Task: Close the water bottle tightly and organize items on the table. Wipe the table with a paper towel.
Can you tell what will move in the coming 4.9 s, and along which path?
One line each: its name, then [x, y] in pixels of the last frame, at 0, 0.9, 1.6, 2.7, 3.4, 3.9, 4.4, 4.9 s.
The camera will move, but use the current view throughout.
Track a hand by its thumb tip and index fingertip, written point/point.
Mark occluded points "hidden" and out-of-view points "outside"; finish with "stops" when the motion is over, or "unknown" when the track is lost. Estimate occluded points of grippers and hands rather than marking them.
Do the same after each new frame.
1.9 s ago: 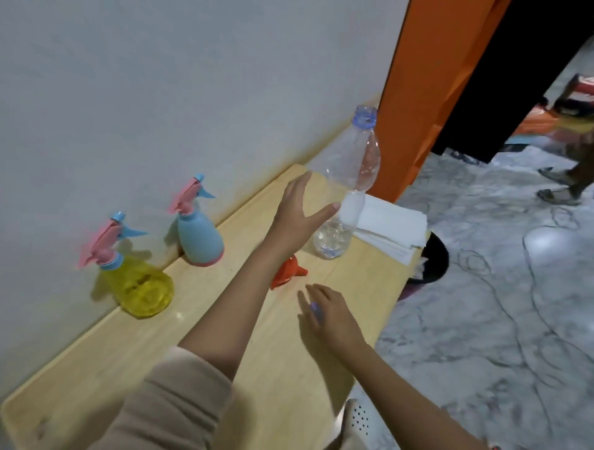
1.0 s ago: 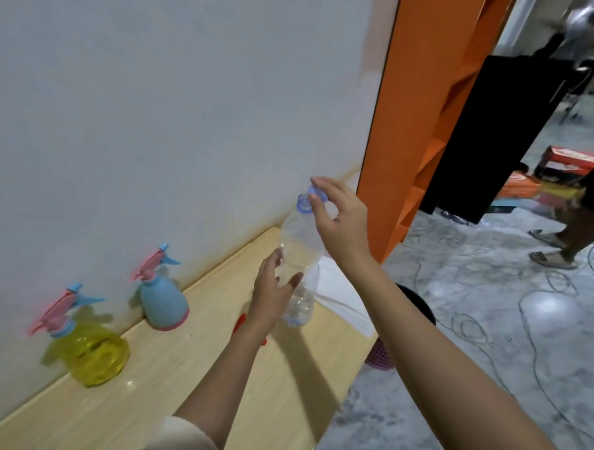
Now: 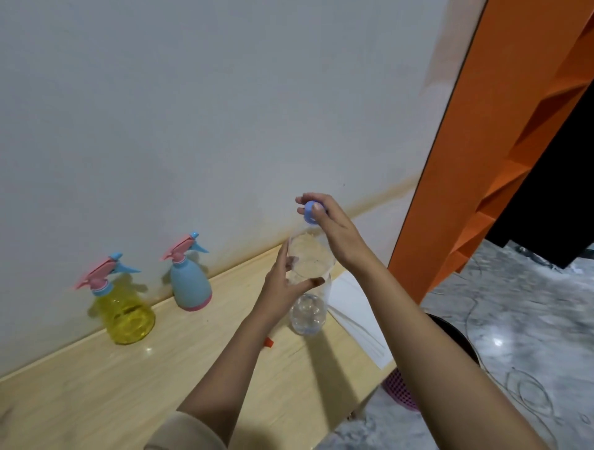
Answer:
clear plastic water bottle: [310, 273] [311, 272] [315, 272] [276, 220] [258, 202] [259, 205] [261, 210] [261, 210]
blue bottle cap: [314, 212] [318, 213] [321, 215] [269, 163] [254, 157] stops
red plastic funnel: [267, 341] [267, 341] [267, 341] [240, 282] [242, 271] stops
left hand: [323, 276]/[290, 234] [321, 280]/[289, 238] [323, 283]/[286, 236] [252, 281]/[234, 269] [251, 269]/[236, 262] [253, 270]/[227, 265] [232, 361]/[218, 360] [241, 382]/[220, 378]
right hand: [311, 205]/[302, 200] [314, 210]/[305, 205] [301, 224]/[315, 208] [260, 230]/[288, 196] [248, 215]/[268, 185] [253, 224]/[266, 199] [334, 287]/[332, 277] [348, 307]/[344, 302]

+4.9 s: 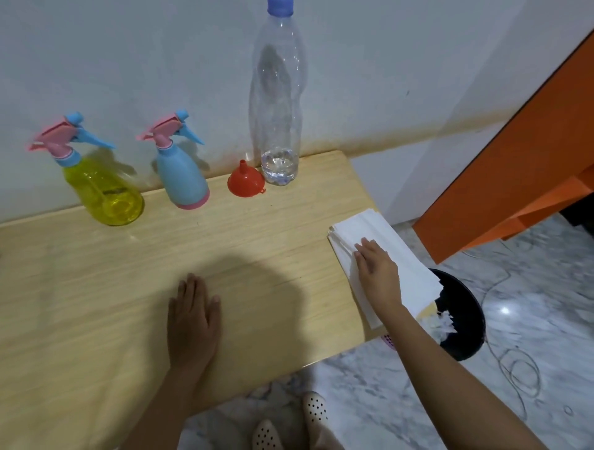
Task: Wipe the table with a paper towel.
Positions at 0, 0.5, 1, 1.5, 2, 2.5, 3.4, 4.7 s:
white paper towel sheet: [394, 260] [394, 260] [391, 259] [387, 258] [381, 252] [233, 241] [250, 240] [255, 226]
left hand: [216, 298]/[199, 285] [217, 298]/[200, 283] [216, 298]/[199, 282] [217, 299]/[200, 282] [216, 298]/[199, 282] [188, 319]/[174, 305] [187, 316]/[172, 298] [185, 315]/[171, 296]
right hand: [359, 253]/[356, 246] [362, 254]/[359, 251] [366, 255]/[363, 253] [377, 235]/[380, 225] [374, 227]/[372, 231] [259, 221]/[257, 213] [244, 233]/[267, 208] [253, 211]/[278, 191]

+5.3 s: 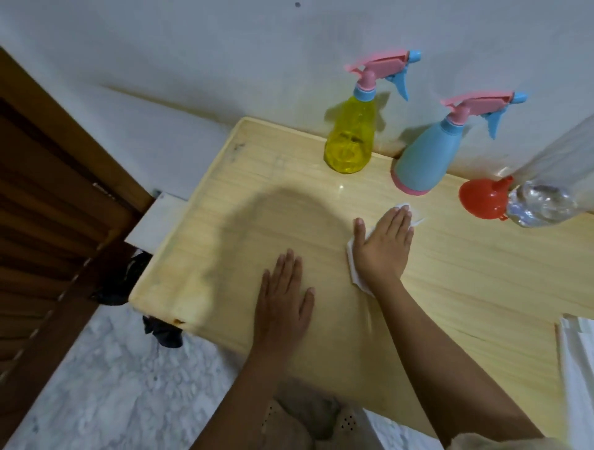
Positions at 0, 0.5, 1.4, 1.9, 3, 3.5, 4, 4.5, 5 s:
white paper towel sheet: [376, 249] [322, 223] [281, 191] [251, 215] [247, 235] [282, 267] [407, 282] [348, 329] [289, 326]
left hand: [309, 288]/[295, 259] [218, 260]/[178, 247] [215, 256]/[180, 251] [217, 256]/[179, 248] [202, 269]/[166, 259] [212, 273]/[192, 249] [266, 265]/[253, 238] [212, 296]/[203, 258] [195, 308]/[182, 277]
right hand: [360, 220]/[397, 207] [292, 199]/[327, 178] [246, 184]/[260, 154] [221, 222]/[212, 196] [224, 244]/[214, 215] [265, 280]/[248, 258] [384, 279]/[391, 247] [330, 311]/[371, 304] [271, 343]/[306, 290]

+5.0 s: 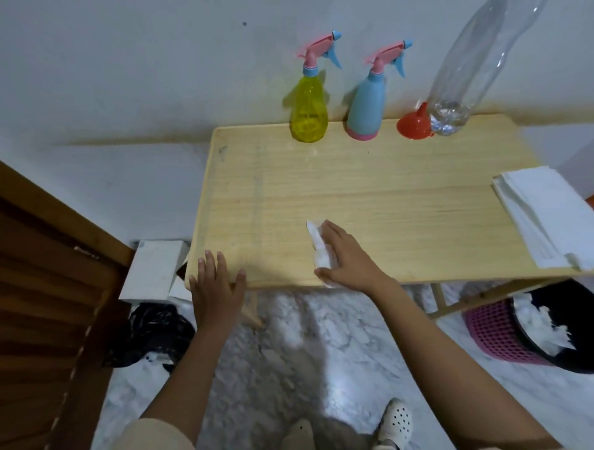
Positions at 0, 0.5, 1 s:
white paper towel sheet: [321, 252] [321, 267] [479, 319]
left hand: [242, 273]/[219, 257] [245, 286]/[229, 273] [404, 317]/[399, 309]
right hand: [313, 268]/[322, 223] [321, 269]/[318, 256] [483, 323]/[481, 313]

